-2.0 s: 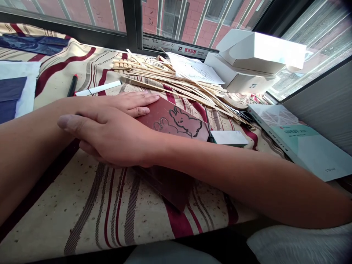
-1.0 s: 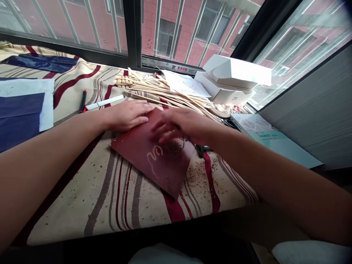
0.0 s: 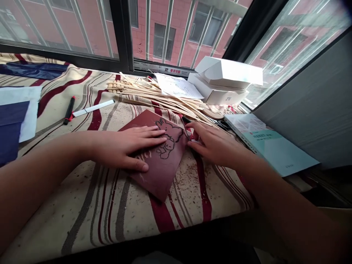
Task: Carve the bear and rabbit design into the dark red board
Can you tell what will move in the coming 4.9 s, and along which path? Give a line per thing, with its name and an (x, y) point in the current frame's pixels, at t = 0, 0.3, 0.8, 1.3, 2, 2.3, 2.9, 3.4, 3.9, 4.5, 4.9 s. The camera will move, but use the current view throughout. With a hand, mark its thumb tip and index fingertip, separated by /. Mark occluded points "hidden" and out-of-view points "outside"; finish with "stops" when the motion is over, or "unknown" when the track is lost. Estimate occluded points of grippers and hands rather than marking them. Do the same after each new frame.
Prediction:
thin metal carving file: (187, 134) (182, 138) (178, 140) (163, 183) (158, 183) stops
left hand: (149, 169)/(167, 140) (148, 177)/(167, 141) (141, 162)/(156, 128) stops
right hand: (189, 142)/(185, 130) (190, 152)/(180, 133) (194, 148)/(182, 136) (197, 184)/(173, 179) (193, 190)/(170, 181) (194, 197)/(169, 184) (194, 203)/(169, 189) (197, 201)/(170, 187) (196, 204)/(170, 191) (195, 204)/(171, 190) (195, 202)/(170, 187)

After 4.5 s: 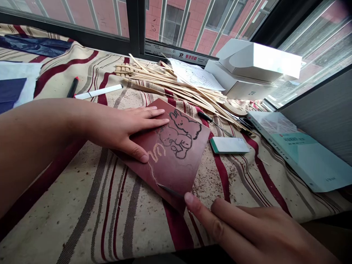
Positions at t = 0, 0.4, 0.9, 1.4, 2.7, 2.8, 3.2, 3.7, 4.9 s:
thin metal carving file: (172, 191) (176, 192) (173, 188) (172, 188) (182, 168) (187, 172) (188, 186) (186, 185) (182, 184)
right hand: (230, 225)/(190, 198) (231, 225)/(190, 195) (229, 201)/(190, 187) (237, 211)/(192, 190) (215, 170)/(206, 172) (215, 171)/(206, 173) (223, 182)/(205, 184) (226, 179)/(205, 183) (227, 185)/(200, 185)

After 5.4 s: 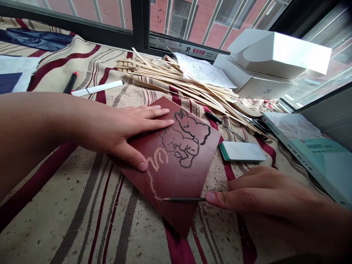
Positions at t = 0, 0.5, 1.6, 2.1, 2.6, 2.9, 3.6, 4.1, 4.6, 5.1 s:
thin metal carving file: hidden hidden (187, 197) (181, 198) (214, 156) (192, 184) (188, 193) (185, 200) (184, 198) (179, 200)

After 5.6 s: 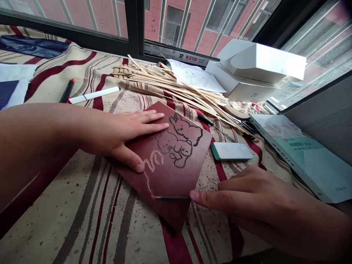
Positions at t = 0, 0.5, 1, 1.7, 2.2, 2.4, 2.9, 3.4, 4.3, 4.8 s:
thin metal carving file: (174, 197) (181, 196) (175, 191) (179, 189) (179, 188) (179, 189) (176, 192) (178, 191) (180, 193) (176, 196)
right hand: (225, 195)/(195, 199) (227, 191)/(199, 197) (217, 181)/(192, 189) (218, 177)/(192, 184) (218, 174)/(192, 182) (217, 174)/(191, 182) (217, 175)/(190, 185) (218, 174)/(192, 184) (223, 177)/(194, 186) (228, 186)/(187, 194)

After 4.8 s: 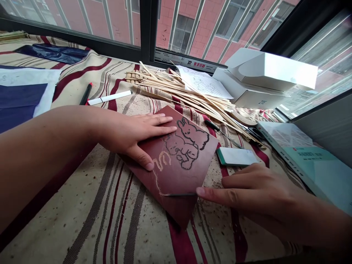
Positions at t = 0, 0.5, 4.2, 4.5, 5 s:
thin metal carving file: (182, 195) (182, 201) hidden (174, 205) (172, 206)
right hand: (233, 190)/(193, 194) (247, 217)/(197, 203) unknown

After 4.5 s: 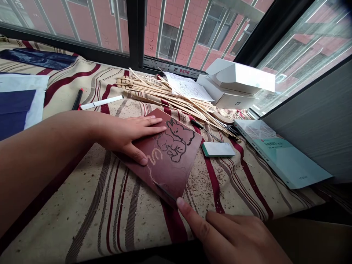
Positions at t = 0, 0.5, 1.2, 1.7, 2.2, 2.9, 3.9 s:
thin metal carving file: (167, 194) (166, 195) (168, 195) (168, 196) (165, 192) (167, 195) (214, 134)
left hand: (148, 166)/(164, 128) (148, 166)/(163, 128) (148, 165)/(164, 128) (148, 166)/(164, 128) (149, 166)/(164, 128) (147, 165)/(164, 128) (148, 151)/(159, 124)
right hand: (212, 225)/(183, 205) (211, 226)/(182, 207) (212, 226)/(182, 206) (213, 226)/(183, 207) (210, 226)/(180, 205) (214, 228)/(180, 205) (211, 127)/(203, 124)

